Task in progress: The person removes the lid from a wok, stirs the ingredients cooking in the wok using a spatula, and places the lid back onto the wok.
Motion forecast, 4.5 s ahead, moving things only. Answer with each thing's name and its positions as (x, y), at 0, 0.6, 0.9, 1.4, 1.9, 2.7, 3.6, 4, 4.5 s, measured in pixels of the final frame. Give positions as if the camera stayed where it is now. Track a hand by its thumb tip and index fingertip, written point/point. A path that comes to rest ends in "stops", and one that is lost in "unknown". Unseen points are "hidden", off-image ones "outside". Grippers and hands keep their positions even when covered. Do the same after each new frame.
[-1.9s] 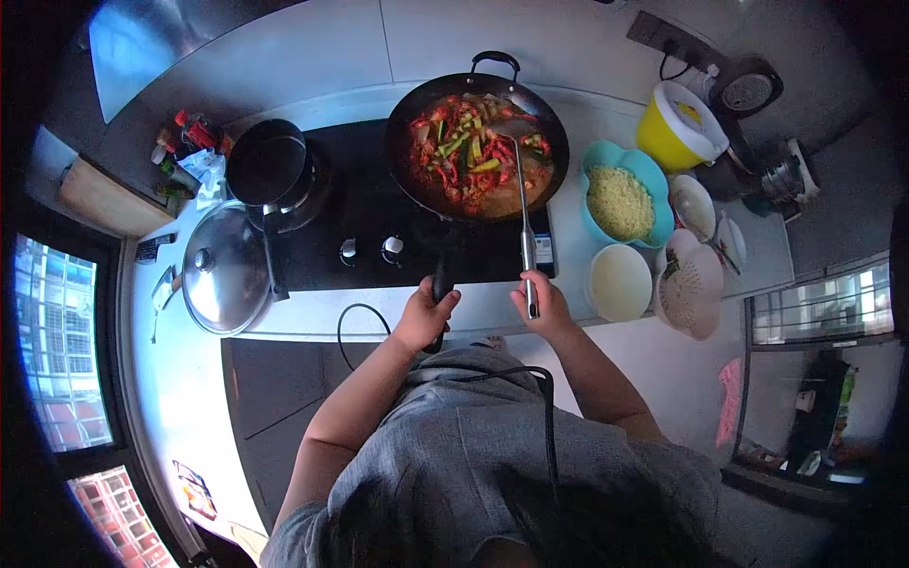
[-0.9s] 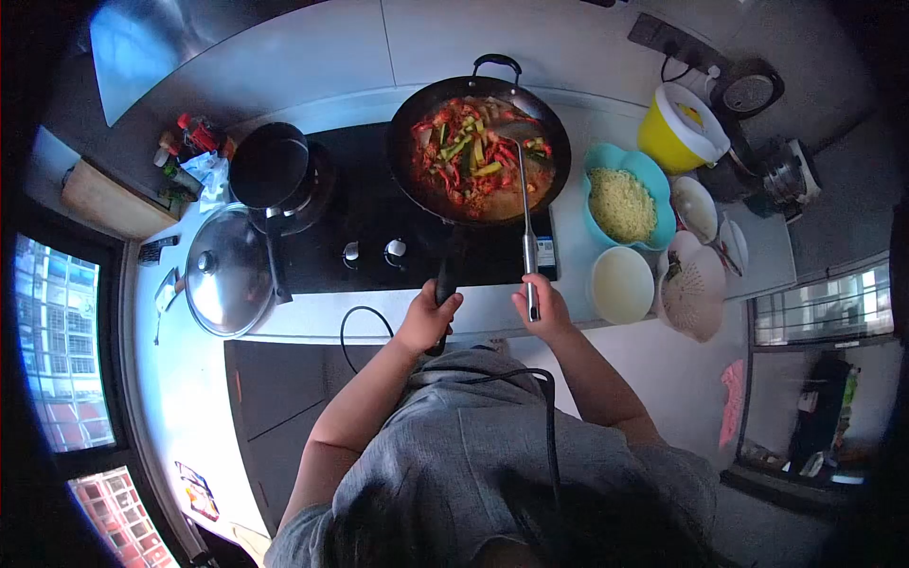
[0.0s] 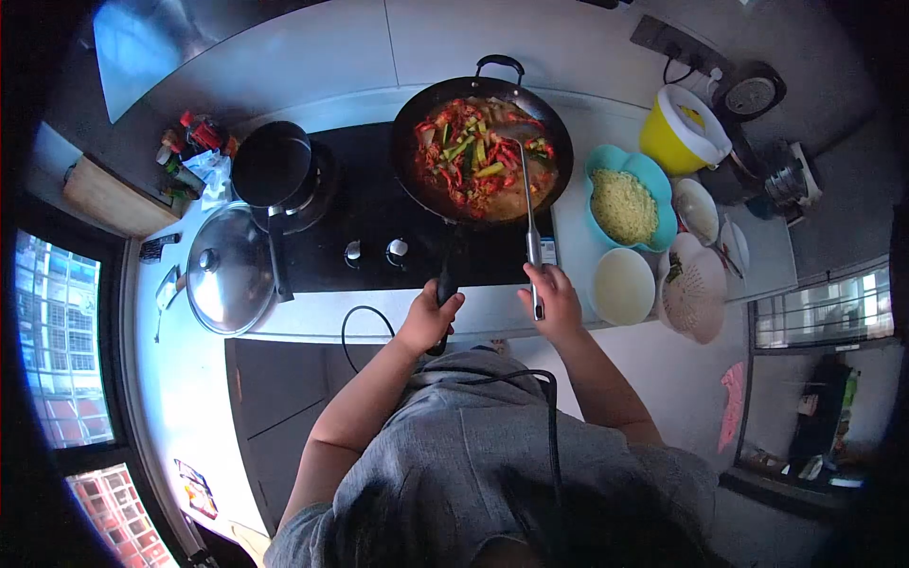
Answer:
long metal spatula: (530, 214) (529, 212) (542, 212) (548, 211) (516, 216) (512, 220) (510, 206) (509, 202) (508, 197)
left hand: (462, 296)/(452, 295) (462, 295)/(451, 293) (462, 295)/(452, 295) (461, 296)/(452, 295) (461, 296)/(451, 295) (460, 296)/(450, 295) (117, 451)/(100, 316) (178, 509)/(223, 488) (200, 503)/(311, 508)
right hand: (524, 292)/(527, 267) (549, 282)/(550, 268) (562, 283)/(563, 267) (575, 284)/(573, 270) (521, 298)/(523, 282) (511, 305)/(515, 289) (513, 306)/(516, 291) unknown

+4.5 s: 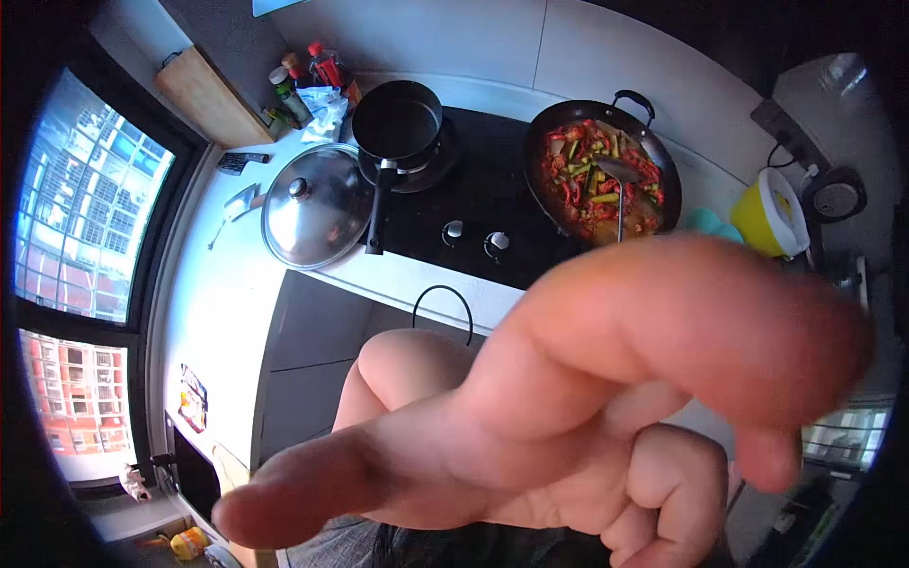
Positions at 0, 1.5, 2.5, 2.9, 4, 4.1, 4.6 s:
long metal spatula: (621, 227) (627, 251) (724, 174) (705, 194) (720, 185) (711, 183) (684, 193)
left hand: (395, 462)/(613, 450) (556, 303)/(550, 257) stops
right hand: (595, 330)/(604, 315) (606, 328)/(616, 311) (740, 131)/(748, 148) (751, 200)/(742, 207) (762, 180)/(759, 190) (755, 182)/(750, 191) (708, 239)/(714, 229)

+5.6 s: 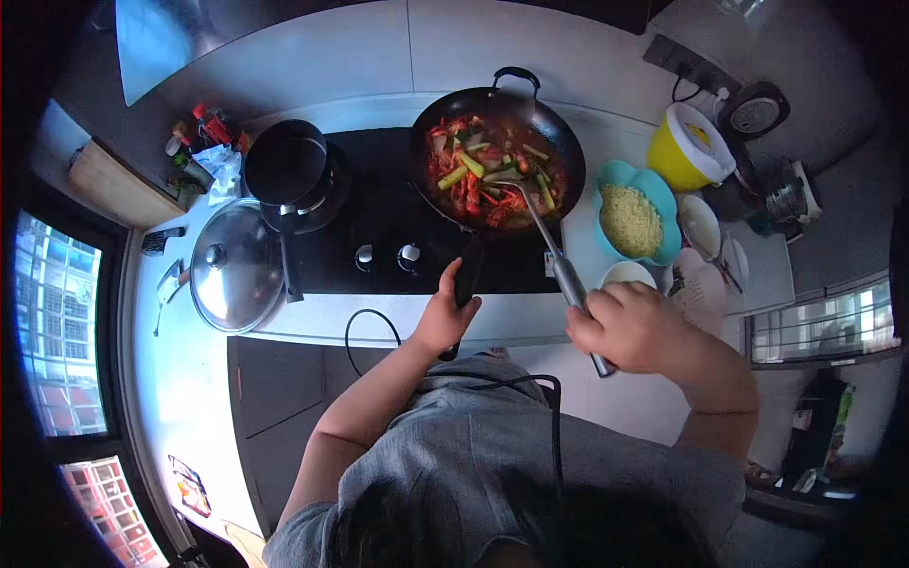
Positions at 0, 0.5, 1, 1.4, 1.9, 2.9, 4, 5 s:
long metal spatula: (550, 243) (564, 194) (543, 250) (536, 214) (548, 239) (530, 263) (532, 228) (510, 223)
right hand: (592, 332)/(579, 320) (594, 272)/(587, 256) (582, 345)/(569, 334) (570, 293)/(563, 277) (593, 308)/(591, 297) (580, 340)/(568, 328) (571, 309)/(560, 295) (561, 308)/(537, 292)

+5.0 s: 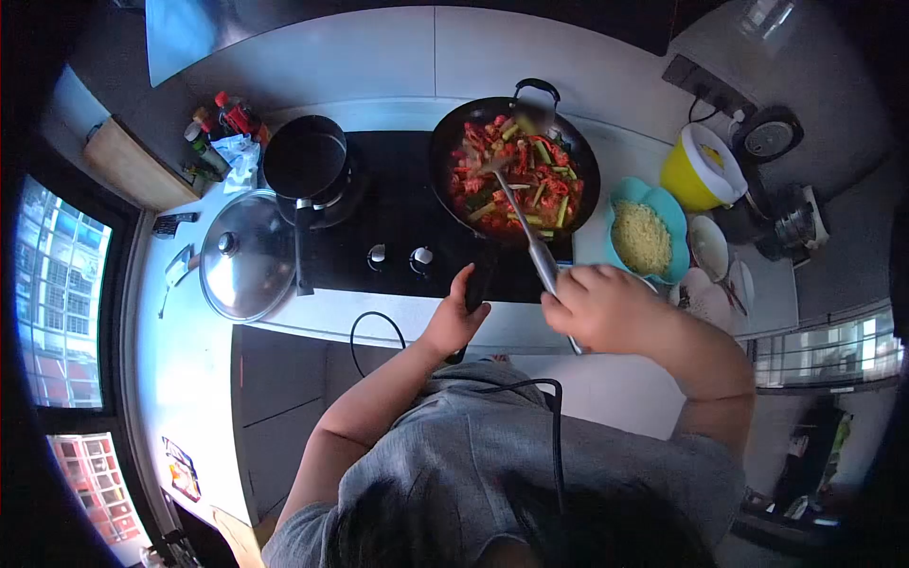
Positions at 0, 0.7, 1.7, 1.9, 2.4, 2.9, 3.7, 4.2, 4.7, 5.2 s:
long metal spatula: (527, 231) (536, 213) (561, 224) (558, 243) (533, 253) (589, 205) (570, 233) (569, 248) (586, 245) (603, 252)
left hand: (485, 307)/(467, 264) (486, 307)/(468, 264) (485, 307)/(469, 264) (486, 307)/(469, 265) (485, 307)/(468, 263) (486, 306)/(471, 263) (485, 308)/(468, 266) (487, 309)/(467, 265) (486, 308)/(470, 264) (461, 323)/(455, 283)
right hand: (571, 317)/(549, 301) (574, 281)/(566, 266) (601, 302)/(593, 287) (600, 320)/(592, 305) (576, 333)/(570, 324) (611, 275)/(613, 255) (593, 302)/(595, 290) (590, 335)/(584, 319) (614, 330)/(604, 309) (633, 328)/(622, 308)

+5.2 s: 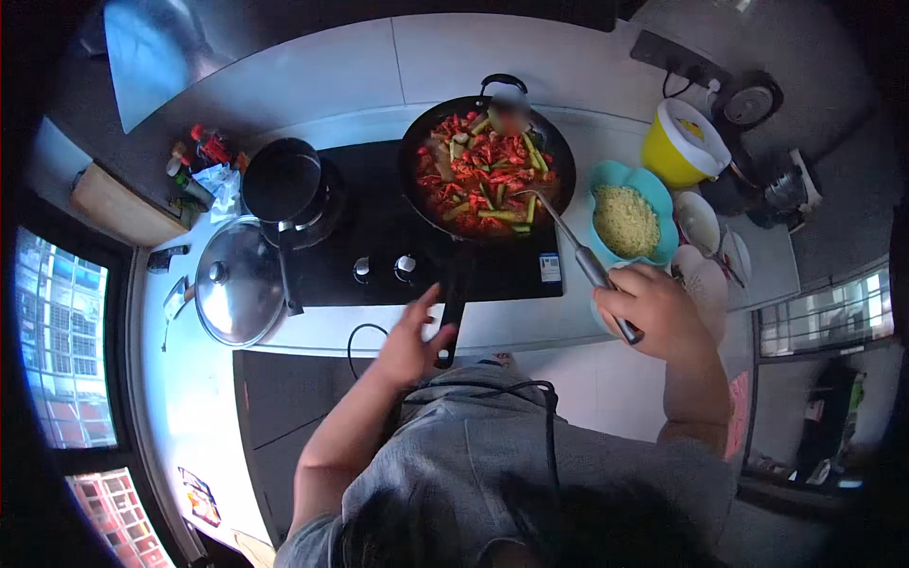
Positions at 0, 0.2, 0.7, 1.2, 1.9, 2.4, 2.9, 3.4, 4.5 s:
long metal spatula: (574, 243) (584, 244) (546, 230) (511, 229) (492, 226) (489, 224) (487, 222) (471, 234) (454, 274)
left hand: (445, 327)/(434, 289) (343, 385)/(338, 377) (364, 419)/(367, 410) (360, 406)/(375, 403) (355, 405)/(371, 402) (357, 405)/(373, 402) (354, 410)/(371, 407) (357, 442)/(370, 435) (321, 524)/(325, 513)
right hand: (615, 318)/(600, 299) (620, 317)/(616, 301) (604, 302)/(600, 288) (583, 288)/(569, 272) (570, 280)/(552, 265) unknown

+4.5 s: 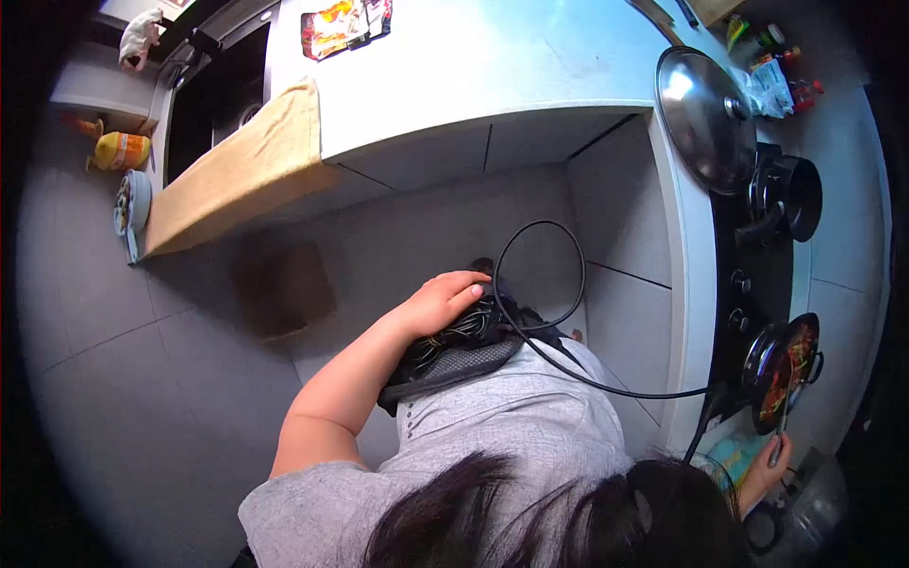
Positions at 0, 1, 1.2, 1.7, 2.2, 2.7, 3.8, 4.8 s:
long metal spatula: (784, 419) (782, 472) (787, 467) (782, 466) (794, 468) (796, 465) (818, 449) (794, 441)
left hand: (479, 288)/(484, 277) (653, 356)/(643, 353) (681, 304)/(675, 301) (742, 401)/(732, 396) stops
right hand: (777, 440)/(785, 435) (751, 502)/(762, 501) (756, 491)/(767, 491) (749, 504)/(759, 498) (767, 498)/(776, 494) (767, 501)/(776, 496) (814, 453)/(816, 455) (759, 472)/(769, 467)

